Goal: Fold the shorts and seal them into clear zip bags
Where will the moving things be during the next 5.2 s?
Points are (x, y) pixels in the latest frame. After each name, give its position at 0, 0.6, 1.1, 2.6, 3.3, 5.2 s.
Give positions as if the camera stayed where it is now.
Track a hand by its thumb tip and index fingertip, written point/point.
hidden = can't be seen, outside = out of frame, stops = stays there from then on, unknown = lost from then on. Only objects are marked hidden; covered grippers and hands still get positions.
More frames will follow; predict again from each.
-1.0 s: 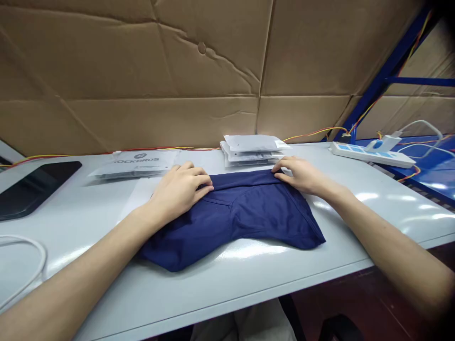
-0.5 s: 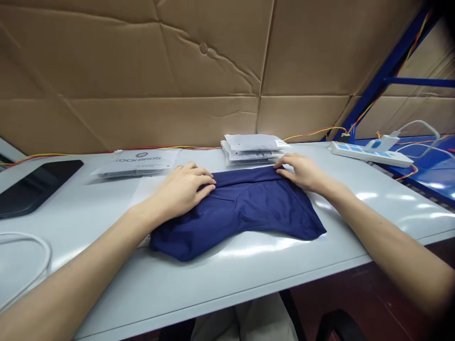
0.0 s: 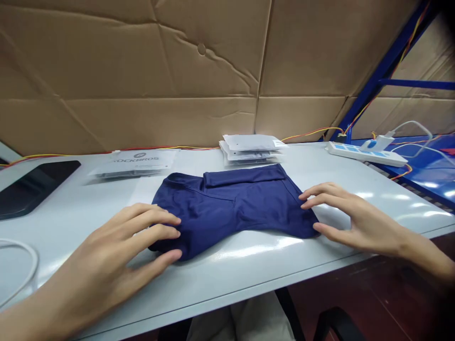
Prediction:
navy blue shorts: (235, 204) (231, 199) (225, 192) (222, 194) (221, 194) (234, 191)
left hand: (173, 251)/(178, 241) (156, 205)/(154, 208) (172, 186)/(174, 186) (178, 183)/(171, 194) (169, 185)/(161, 189) unknown
right hand: (313, 225)/(302, 212) (317, 203)/(313, 202) (284, 176)/(281, 177) (267, 177)/(269, 180) (267, 177)/(269, 180) (273, 167)/(275, 157)

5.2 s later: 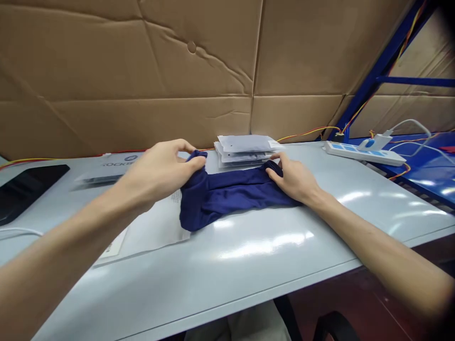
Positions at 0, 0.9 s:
navy blue shorts: (229, 194) (246, 190)

